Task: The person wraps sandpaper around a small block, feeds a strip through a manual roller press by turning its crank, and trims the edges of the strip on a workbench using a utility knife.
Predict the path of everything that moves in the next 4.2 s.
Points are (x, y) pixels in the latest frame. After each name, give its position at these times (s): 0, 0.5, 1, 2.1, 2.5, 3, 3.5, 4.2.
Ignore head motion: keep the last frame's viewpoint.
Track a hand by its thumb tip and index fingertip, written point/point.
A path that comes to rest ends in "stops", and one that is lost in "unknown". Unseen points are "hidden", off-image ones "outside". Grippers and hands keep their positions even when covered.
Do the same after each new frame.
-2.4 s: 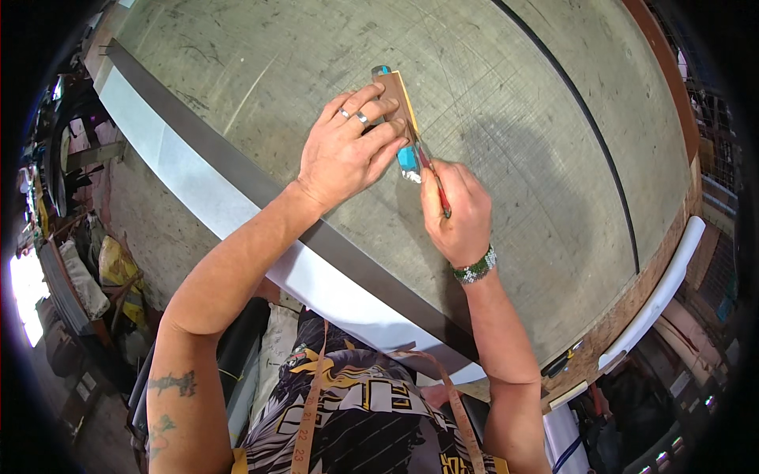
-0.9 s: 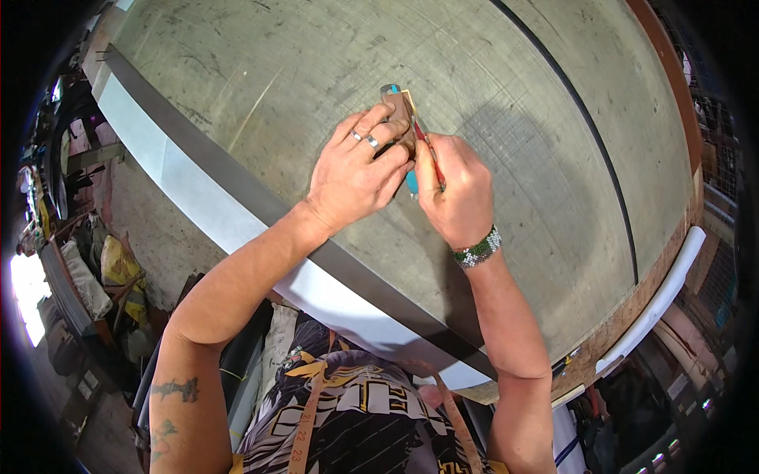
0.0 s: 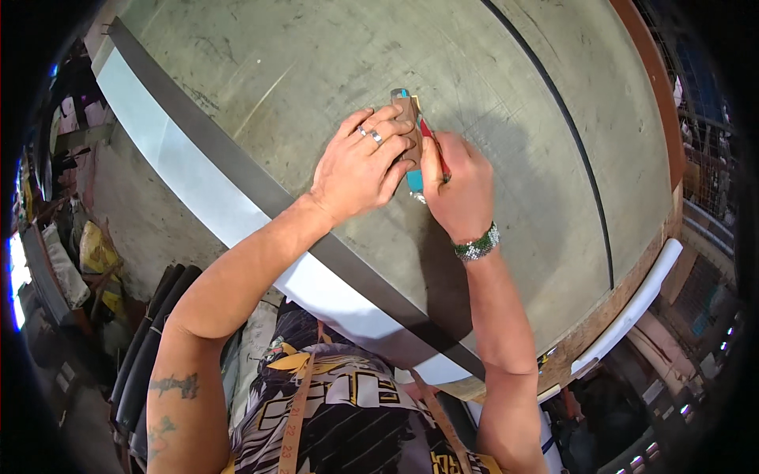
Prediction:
red-handled utility knife: (434, 146) (437, 164) (438, 191) (431, 197) (427, 165) (427, 133) (550, 230) (555, 232)
blue blade with brown wrap: (409, 142) (409, 143) (409, 142) (406, 142) (406, 140) (407, 144) (367, 157) (357, 147)
thin brown offcut strip: hidden hidden hidden hidden hidden hidden (443, 137) (469, 144)
left hand: (404, 162)/(408, 146) (406, 161)/(407, 145) (408, 158)/(406, 143) (403, 159)/(403, 145) (402, 159)/(403, 149) (400, 163)/(402, 154) (370, 149)/(343, 134) (355, 139)/(351, 146)
right hand: (426, 141)/(434, 145) (432, 165)/(440, 168) (435, 197)/(442, 197) (427, 198)/(437, 200) (424, 165)/(433, 173) (427, 132)/(434, 142) (564, 235)/(542, 220) (465, 160)/(471, 165)

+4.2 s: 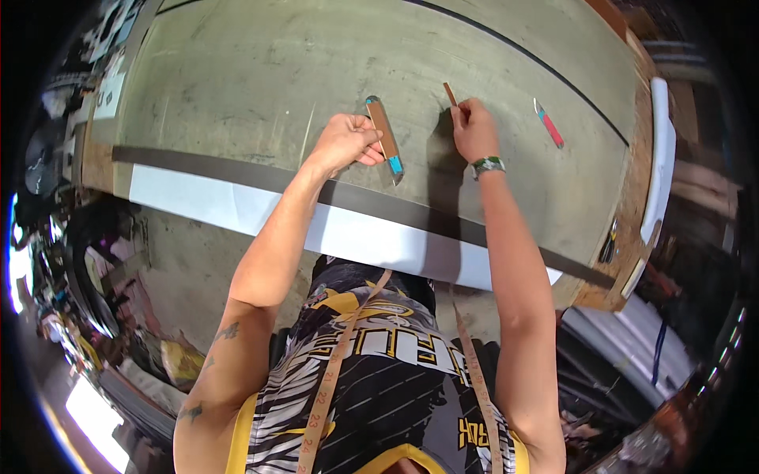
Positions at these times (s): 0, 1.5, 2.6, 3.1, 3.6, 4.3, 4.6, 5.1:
blue blade with brown wrap: (384, 137) (490, 412) (513, 217) (438, 173) (438, 152) (468, 171) (487, 175) (479, 157)
left hand: (380, 132)/(379, 139) (505, 362)/(502, 352) (504, 220)/(506, 194) (410, 163)/(421, 168) (422, 134)/(433, 140) (456, 157)/(454, 156) (474, 162)/(472, 159) (471, 141)/(470, 144)
right hand: (456, 110)/(463, 111) (493, 412)/(492, 406) (519, 239)/(511, 217) (490, 208)/(480, 186) (473, 184)/(466, 192) (487, 192)/(491, 179) (507, 198)/(509, 192) (512, 190)/(513, 187)

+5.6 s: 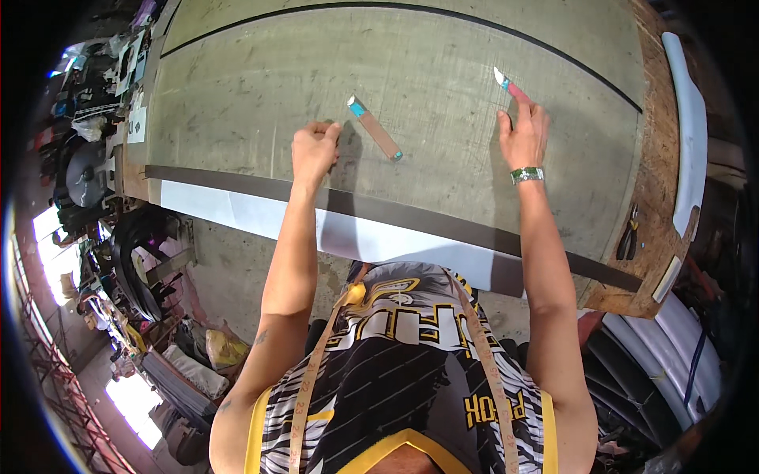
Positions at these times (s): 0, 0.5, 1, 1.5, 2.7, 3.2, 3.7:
red-handled utility knife: (514, 90) (519, 87) (516, 116) (503, 152) (419, 136) (416, 136) hidden
blue blade with brown wrap: (375, 129) (375, 129) (382, 118) (387, 114) stops
left hand: (341, 129)/(337, 138) (383, 154)/(368, 158) (383, 139)/(365, 124) (388, 130)/(393, 111) (394, 127)/(395, 115) stops
right hand: (504, 112)/(514, 99) (523, 101)/(535, 86) (522, 131)/(530, 131) (496, 143)/(501, 139) (414, 132)/(416, 118) (411, 128)/(412, 115) (476, 124)/(474, 101)

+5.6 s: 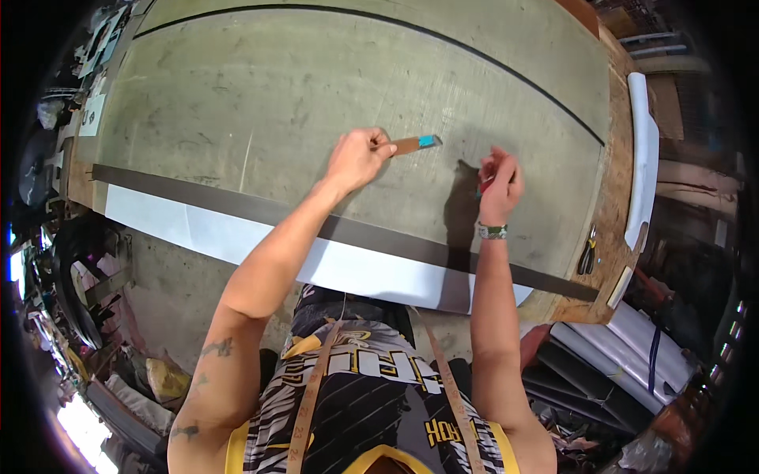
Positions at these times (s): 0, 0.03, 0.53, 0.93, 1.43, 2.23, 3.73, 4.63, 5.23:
red-handled utility knife: (485, 185) (488, 188) (504, 179) (509, 191) stops
blue blade with brown wrap: (402, 147) (404, 149) (400, 143) (394, 132) (419, 154) (447, 181) (398, 159) (424, 157) (412, 150)
left hand: (391, 144)/(384, 151) (390, 144)/(382, 150) (371, 152)/(355, 145) (393, 154)/(379, 145) (420, 157)/(418, 162) (360, 219)/(362, 229) (369, 140)/(381, 148) (412, 132)/(407, 145) (383, 161)/(377, 151)
right hand: (498, 155)/(480, 151) (508, 158)/(489, 151) (495, 173)/(503, 160) (441, 194)/(452, 177) (411, 205)/(429, 183) (439, 164)/(426, 168) (423, 202)/(434, 197) (457, 193)/(450, 196) (482, 205)/(482, 185)

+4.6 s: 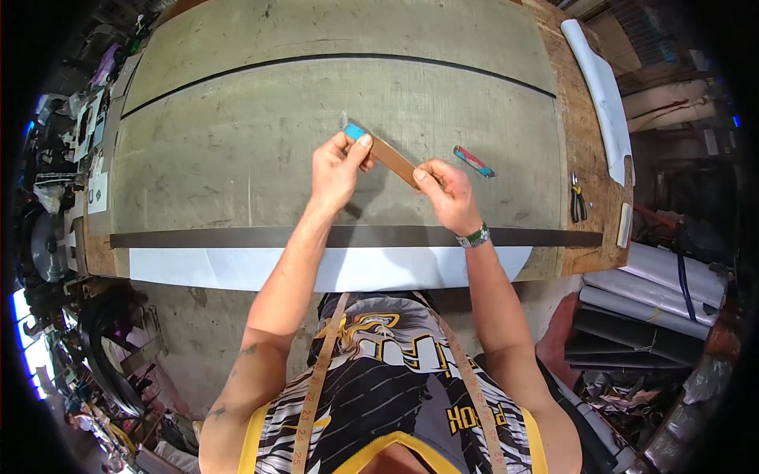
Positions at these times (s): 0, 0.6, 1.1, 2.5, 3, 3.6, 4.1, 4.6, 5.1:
red-handled utility knife: (474, 162) (474, 162) (474, 162) (424, 173) (413, 171) (411, 171) (410, 168) (407, 164) (406, 161)
left hand: (367, 136)/(368, 147) (359, 171)/(352, 164) (387, 193)/(374, 172) (380, 158)/(379, 154) (335, 179)/(332, 175) (383, 158)/(382, 151) stops
right hand: (419, 171)/(416, 178) (455, 182)/(448, 165) (410, 178)/(391, 159) (416, 168)/(414, 164) (404, 166)/(402, 160) (403, 167)/(402, 160) (398, 165)/(398, 158) stops

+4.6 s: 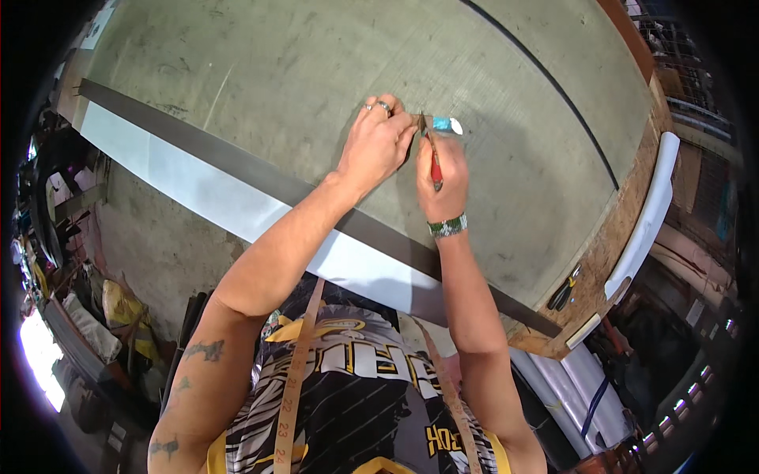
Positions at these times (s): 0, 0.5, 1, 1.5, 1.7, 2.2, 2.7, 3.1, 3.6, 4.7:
red-handled utility knife: (432, 154) (433, 149) (431, 166) (438, 156) (437, 157) (435, 166) (445, 172) (439, 170) stops
right hand: (425, 142)/(428, 134) (424, 143)/(428, 133) (424, 154)/(426, 149) (425, 146)/(430, 144) (428, 149)/(432, 144) (427, 156)/(432, 157) (438, 157)/(440, 150) (428, 153)/(432, 145) stops

